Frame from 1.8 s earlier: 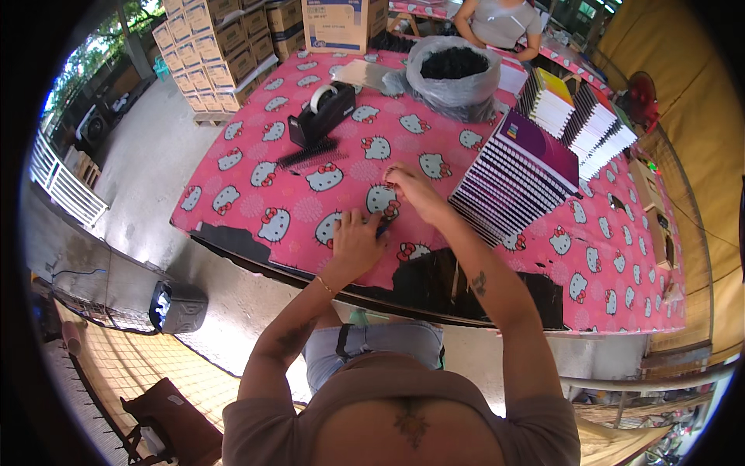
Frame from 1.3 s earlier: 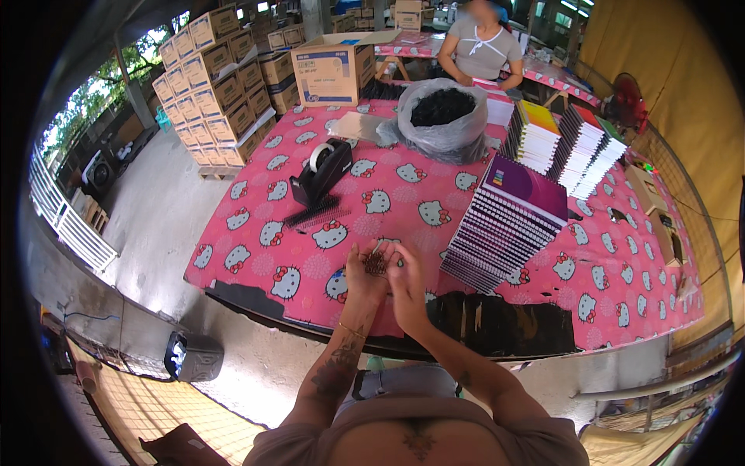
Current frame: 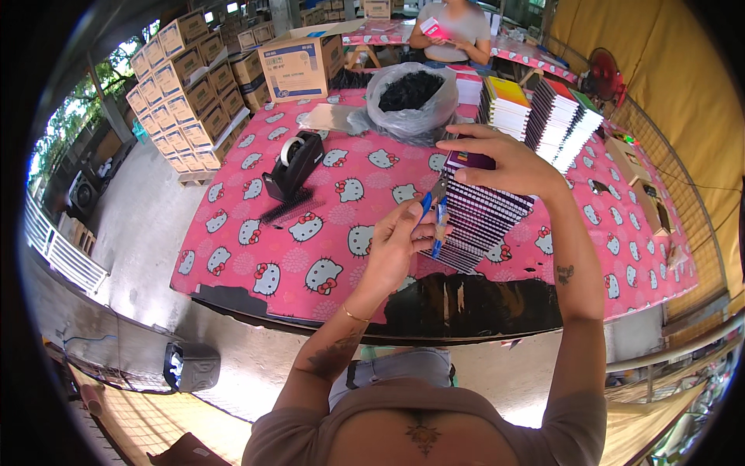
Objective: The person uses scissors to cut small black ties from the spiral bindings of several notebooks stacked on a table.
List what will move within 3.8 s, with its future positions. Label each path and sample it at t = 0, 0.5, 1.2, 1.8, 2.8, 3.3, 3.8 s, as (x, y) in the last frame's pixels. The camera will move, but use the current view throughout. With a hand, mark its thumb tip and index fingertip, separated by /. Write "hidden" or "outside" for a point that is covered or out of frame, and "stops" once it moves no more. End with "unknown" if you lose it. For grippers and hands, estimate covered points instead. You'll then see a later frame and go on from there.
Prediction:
blue-handled scissors: (436, 207) (429, 206) (433, 211) (434, 218) (432, 228) (431, 229) (424, 228)
left hand: (412, 206)/(433, 203) (421, 214)/(420, 194) (429, 221)/(428, 205) (415, 217)/(431, 212) (414, 224)/(431, 225) (417, 227)/(428, 219) (415, 228)/(422, 217)
right hand: (462, 177)/(444, 147) (465, 193)/(449, 149) (468, 193)/(451, 151) (471, 198)/(451, 153) unknown

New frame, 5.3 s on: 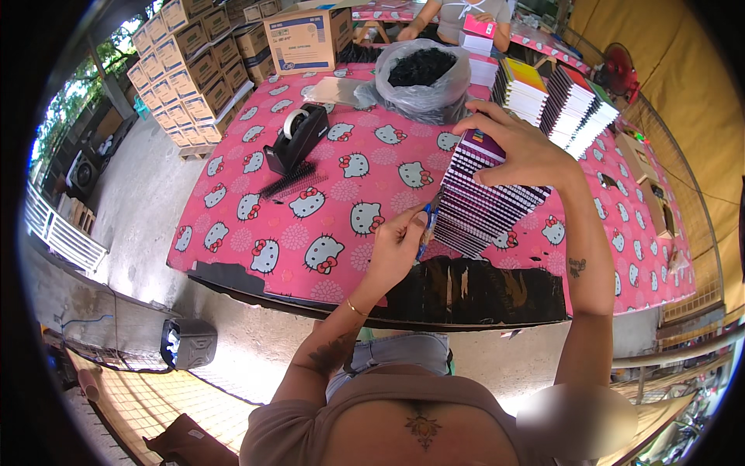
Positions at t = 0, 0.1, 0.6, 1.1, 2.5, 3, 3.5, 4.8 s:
blue-handled scissors: (430, 217) (429, 209) (432, 219) (432, 227) (428, 231) (423, 226) (425, 224) (425, 239)
left hand: (425, 220)/(429, 208) (424, 219)/(426, 204) (423, 219)/(428, 211) (425, 222)/(431, 221) (417, 227)/(430, 231) (421, 232)/(421, 220) (419, 230)/(421, 226) (412, 236)/(424, 238)

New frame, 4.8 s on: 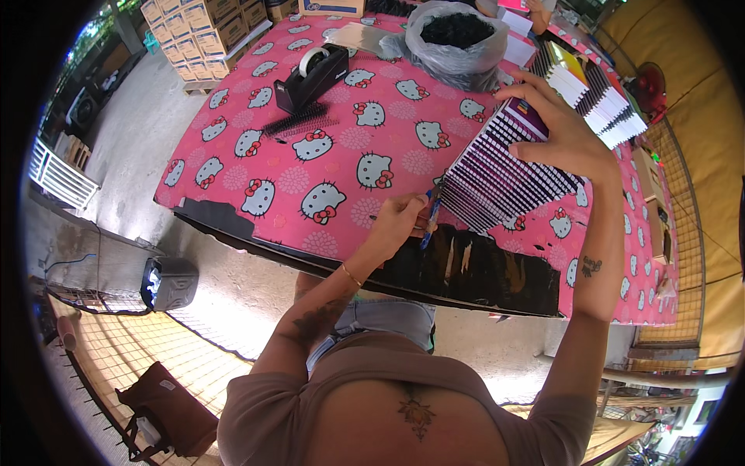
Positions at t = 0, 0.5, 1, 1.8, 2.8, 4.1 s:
left hand: (421, 198)/(432, 203) (421, 201)/(430, 207) (420, 202)/(428, 209) (418, 201)/(427, 210) (424, 208)/(420, 202) (422, 209)/(416, 209)

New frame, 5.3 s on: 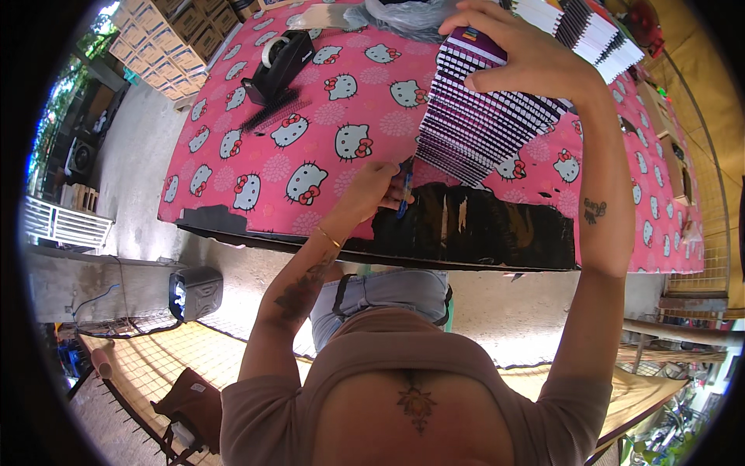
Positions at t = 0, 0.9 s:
blue-handled scissors: (405, 181) (335, 149)
left hand: (396, 166)/(405, 176) (353, 161)/(349, 141)
right hand: (481, 83)/(458, 31) (632, 73)/(612, 52)

